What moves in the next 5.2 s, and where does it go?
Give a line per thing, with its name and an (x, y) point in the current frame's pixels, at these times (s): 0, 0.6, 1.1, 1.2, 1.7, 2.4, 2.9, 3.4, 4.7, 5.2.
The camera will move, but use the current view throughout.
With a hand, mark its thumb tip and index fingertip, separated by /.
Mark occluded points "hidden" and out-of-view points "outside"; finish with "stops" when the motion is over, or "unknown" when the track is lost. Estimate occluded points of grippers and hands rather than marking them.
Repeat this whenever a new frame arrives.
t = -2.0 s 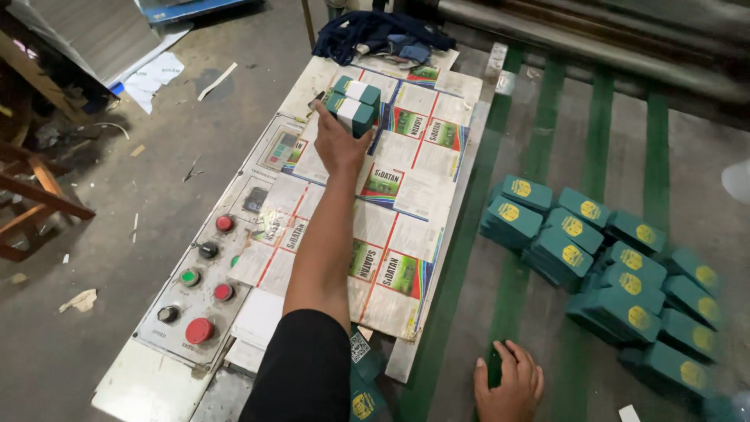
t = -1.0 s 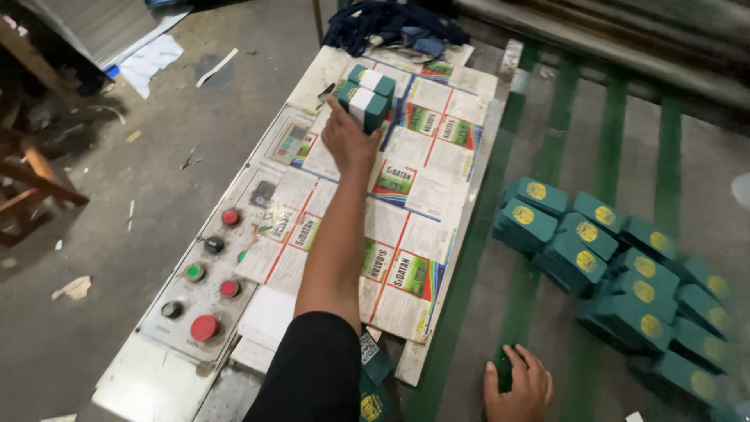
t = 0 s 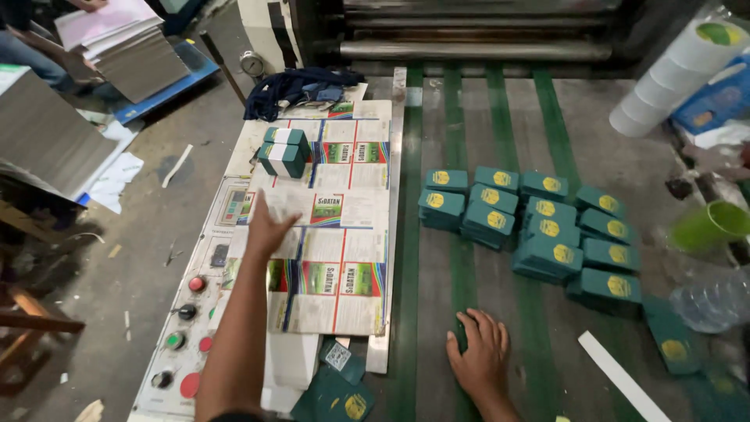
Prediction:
long yellow and white paper strip: (633, 389) (633, 389) (623, 389) (621, 394) (509, 370) (441, 334) (422, 318) (410, 325) (433, 334) (417, 333)
left hand: (301, 216)/(257, 188) outside/(423, 420) outside outside outside (422, 420)/outside (425, 415)/(423, 417) (430, 419)/(429, 421) outside outside
right hand: (451, 334)/(462, 316) (451, 330)/(464, 313) outside/(662, 420) outside (530, 407)/(531, 391) (437, 415)/(437, 398) outside/(447, 388) outside/(449, 389) outside/(458, 401) outside/(446, 417)

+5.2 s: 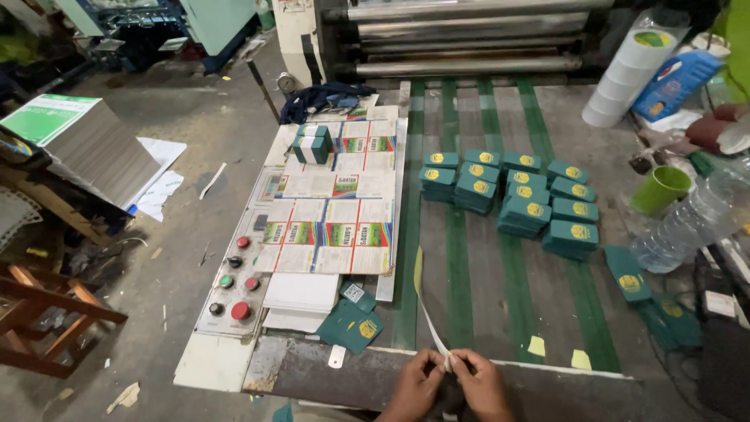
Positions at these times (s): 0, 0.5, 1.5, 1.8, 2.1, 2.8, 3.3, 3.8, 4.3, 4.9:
long yellow and white paper strip: (423, 307) (419, 309) (431, 310) (435, 312) (436, 313) (434, 312) (434, 312) (438, 313) (444, 317) (444, 317)
stack of green cards with yellow logo: (572, 236) (572, 236) (572, 236) (564, 240) (563, 238) (557, 236) (554, 233) (580, 268) (515, 326) (400, 344)
left hand: (441, 366)/(441, 368) (440, 356)/(440, 369) (430, 352)/(422, 356) (424, 348)/(419, 354) (426, 351)/(419, 358) (424, 349)/(415, 357) (425, 348)/(419, 354) (436, 343)/(433, 328) (466, 342)/(445, 308) (400, 348)/(390, 325)
right hand: (453, 359)/(447, 357) (450, 368)/(450, 362) (589, 241)/(585, 255) (568, 234)/(596, 251) (562, 234)/(582, 229) (559, 230)/(580, 245) (552, 229)/(587, 237) (588, 269)/(598, 265) (526, 327)/(527, 314) (441, 335)/(463, 317)

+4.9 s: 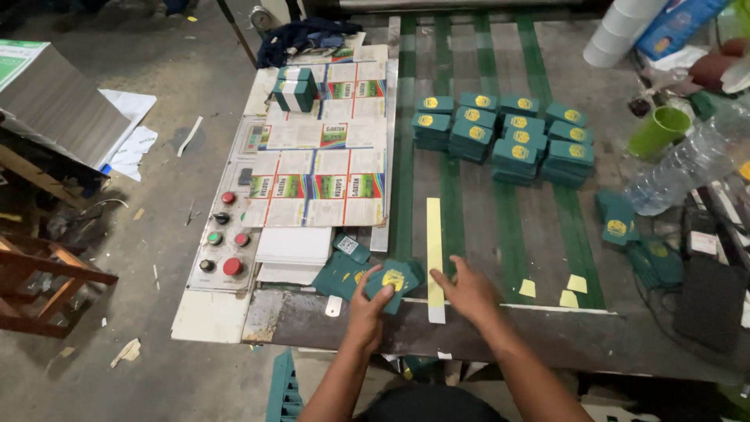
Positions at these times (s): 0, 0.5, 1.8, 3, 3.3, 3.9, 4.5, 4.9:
long yellow and white paper strip: (435, 258) (427, 253) (458, 258) (466, 219) stops
stack of green cards with yellow logo: (393, 282) (387, 306) (393, 306) (455, 257) (457, 257) stops
left hand: (392, 287)/(383, 266) (385, 312)/(374, 284) (394, 313)/(380, 284) (456, 288)/(432, 229) (452, 284)/(431, 229) (451, 286)/(427, 234) (447, 282)/(430, 240) (447, 286)/(435, 243)
right hand: (432, 273)/(454, 256) (426, 286)/(443, 251) (444, 297)/(470, 275) (461, 273)/(475, 237) (461, 269)/(483, 232) (451, 291)/(482, 234) (457, 281)/(478, 237) (457, 286)/(478, 243)

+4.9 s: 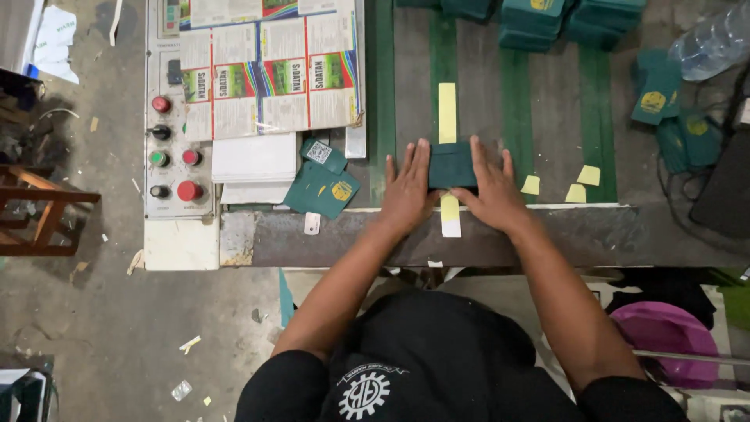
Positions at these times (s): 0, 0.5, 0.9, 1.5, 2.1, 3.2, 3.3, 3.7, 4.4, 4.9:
long yellow and white paper strip: (448, 134) (448, 134) (448, 134) (448, 134) (448, 134) (448, 134) (448, 134) (435, 148) (401, 209) (429, 170)
left hand: (441, 193)/(424, 144) (439, 194)/(417, 149) (439, 191)/(416, 149) (443, 182)/(431, 173) (442, 179)/(422, 186) (434, 184)/(440, 161) (434, 185)/(440, 162) (434, 188)/(438, 165) (433, 185)/(439, 167) (437, 185)/(433, 168)
right hand: (453, 192)/(478, 138) (453, 195)/(481, 140) (455, 192)/(479, 140) (468, 171)/(466, 174) (462, 167)/(466, 180) (452, 104)/(462, 63) (447, 109)/(453, 71) (449, 96)/(457, 87) (465, 173)/(451, 163) (464, 188)/(450, 172)

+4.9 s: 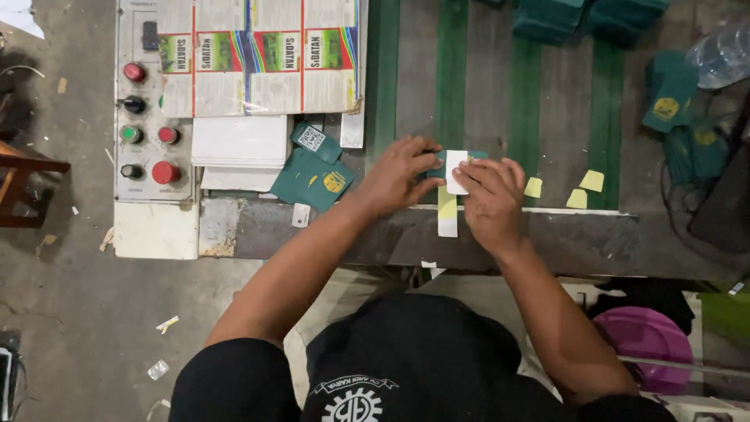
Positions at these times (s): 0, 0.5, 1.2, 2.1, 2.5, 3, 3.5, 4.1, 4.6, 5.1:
long yellow and white paper strip: (452, 188) (454, 208) (444, 245) (445, 220) (443, 208) (431, 205) (413, 193) (412, 190) (419, 215) (441, 233)
left hand: (439, 184)/(436, 165) (438, 182)/(437, 159) (435, 185)/(445, 165) (445, 182)/(449, 158) (442, 182)/(448, 157) (444, 180)/(447, 156) (441, 183)/(447, 159) (435, 185)/(449, 162) (441, 184)/(438, 147) (462, 175)/(444, 145)
right hand: (467, 188)/(454, 172) (472, 191)/(456, 171) (463, 173)/(462, 170) (462, 181)/(467, 170) (461, 193)/(461, 179) (452, 236)/(456, 222) (460, 173)/(468, 163) (456, 167)/(471, 165) (456, 167)/(466, 127) (490, 124)/(480, 119)

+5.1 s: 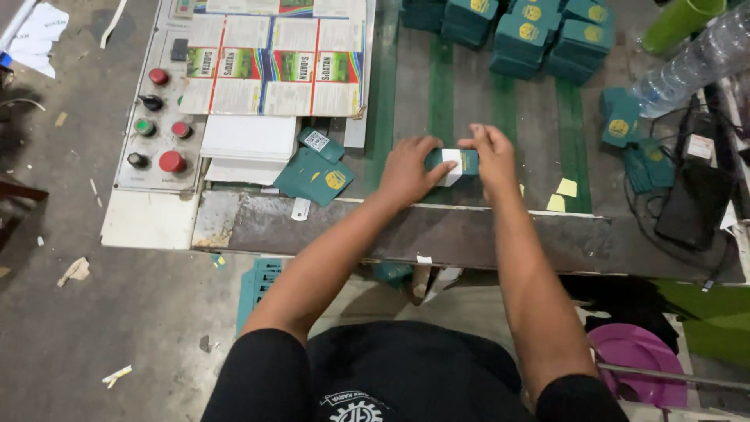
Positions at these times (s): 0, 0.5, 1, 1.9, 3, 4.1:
long yellow and white paper strip: (451, 164) (439, 150) (445, 146) (379, 154) outside outside
stack of green cards with yellow logo: (452, 163) (439, 151) (442, 145) (380, 156) outside outside
left hand: (454, 165)/(438, 142) (424, 157)/(420, 157) (409, 183)/(401, 171) (390, 161)/(396, 149) outside (391, 152)/(389, 145)
right hand: (474, 132)/(465, 131) (438, 159)/(458, 133) (431, 167)/(438, 132) (452, 143)/(434, 120) (415, 134)/(431, 109) (426, 111)/(440, 105)

